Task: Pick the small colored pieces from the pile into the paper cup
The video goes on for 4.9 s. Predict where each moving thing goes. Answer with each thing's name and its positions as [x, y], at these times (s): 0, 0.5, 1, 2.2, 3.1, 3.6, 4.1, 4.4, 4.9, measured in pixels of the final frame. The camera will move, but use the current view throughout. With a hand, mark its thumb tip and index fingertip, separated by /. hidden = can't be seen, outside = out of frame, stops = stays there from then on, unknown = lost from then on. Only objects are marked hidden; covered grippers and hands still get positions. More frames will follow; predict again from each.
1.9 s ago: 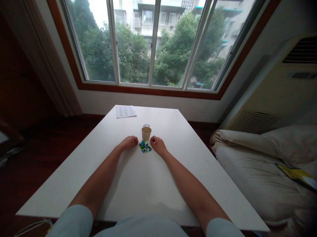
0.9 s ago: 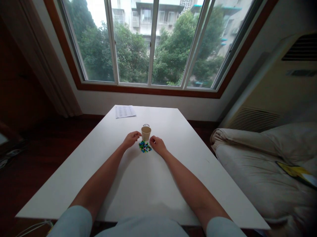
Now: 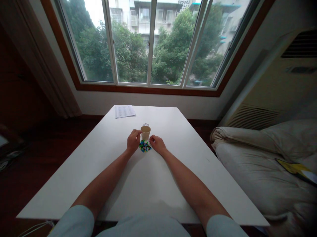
left hand: [139, 134]/[143, 133] [145, 137]/[147, 129] [140, 135]/[142, 130] [140, 141]/[144, 141] [140, 141]/[141, 142] stops
right hand: [152, 142]/[151, 141] [152, 141]/[151, 141] [153, 141]/[151, 140] [155, 138]/[152, 138] [148, 139]/[148, 130] [153, 139]/[150, 138] [150, 144]/[147, 142] [150, 143]/[148, 143] [152, 141]/[151, 140]

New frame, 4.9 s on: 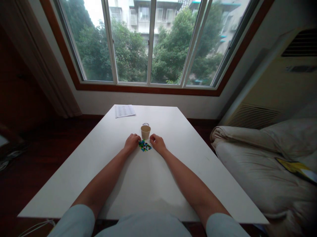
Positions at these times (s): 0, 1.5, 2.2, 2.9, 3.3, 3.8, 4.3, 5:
left hand: [137, 140]/[141, 141] [139, 140]/[141, 139] [136, 138]/[137, 138] [138, 140]/[139, 140] [137, 138]/[138, 137] [140, 133]/[141, 132] [143, 127]/[145, 125] [139, 138]/[137, 140]
right hand: [152, 140]/[151, 140] [152, 140]/[150, 139] [154, 138]/[151, 138] [154, 135]/[151, 131] [150, 137]/[149, 129] [150, 137]/[151, 129] [154, 135]/[154, 130] [149, 142]/[150, 140]

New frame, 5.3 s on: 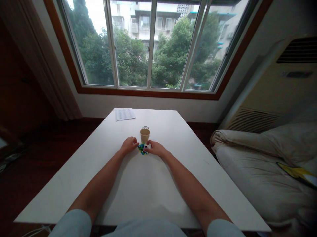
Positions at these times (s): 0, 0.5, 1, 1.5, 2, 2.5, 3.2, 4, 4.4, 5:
left hand: [138, 143]/[137, 144] [139, 143]/[138, 144] [141, 144]/[140, 145] [142, 152]/[141, 144] [140, 146]/[139, 144] [135, 147]/[137, 146] [136, 148]/[138, 147] [136, 145]/[138, 146] stops
right hand: [145, 150]/[148, 145] [143, 156]/[147, 146] [146, 149]/[148, 145] [151, 152]/[150, 144] [151, 147]/[151, 144] [154, 150]/[151, 146] [154, 146]/[153, 146] [155, 144]/[153, 145] [154, 142]/[151, 143] [149, 135]/[146, 132]

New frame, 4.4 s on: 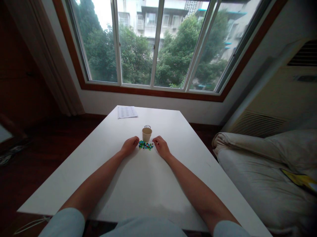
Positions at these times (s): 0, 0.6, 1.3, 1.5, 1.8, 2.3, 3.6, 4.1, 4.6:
left hand: [137, 142]/[139, 143] [137, 142]/[139, 143] [138, 139]/[139, 139] [138, 139]/[139, 138] [139, 138]/[140, 137] [142, 132]/[144, 130] [139, 140]/[141, 138] [141, 142]/[143, 141] [142, 142]/[143, 142]
right hand: [156, 141]/[153, 142] [151, 134]/[148, 131] [159, 136]/[157, 137] [154, 139]/[153, 140] [153, 141]/[152, 142] [152, 142]/[151, 143] [150, 144]/[150, 144] [149, 145]/[150, 145] [148, 146]/[148, 144]

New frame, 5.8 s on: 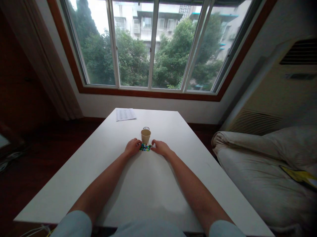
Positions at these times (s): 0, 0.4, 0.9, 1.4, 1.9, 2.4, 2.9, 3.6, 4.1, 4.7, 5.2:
right hand: [151, 148]/[153, 145] [153, 146]/[154, 146] [153, 145]/[153, 145] [152, 142]/[150, 142] [149, 138]/[147, 132] [146, 140]/[145, 134] [154, 141]/[155, 142] [151, 144]/[153, 145] [151, 144]/[152, 146] [149, 148]/[151, 145] [151, 147]/[150, 146]

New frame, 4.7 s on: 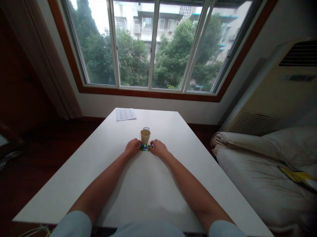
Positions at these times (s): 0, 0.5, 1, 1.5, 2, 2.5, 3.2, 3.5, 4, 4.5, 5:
left hand: [141, 145]/[142, 144] [141, 145]/[142, 144] [141, 145]/[143, 144] [141, 145]/[143, 144] [141, 145]/[142, 144] [141, 145]/[143, 144] [141, 145]/[143, 144] [141, 145]/[143, 144] [141, 145]/[142, 144] [139, 144]/[142, 144] [136, 143]/[140, 138]
right hand: [149, 148]/[151, 145] [151, 147]/[150, 147] [151, 148]/[150, 147] [151, 148]/[150, 148] [151, 146]/[149, 147] [152, 143]/[149, 143] [149, 143]/[148, 134] [149, 143]/[147, 136] [143, 154]/[142, 149] [145, 151]/[145, 149] [146, 150]/[145, 150]

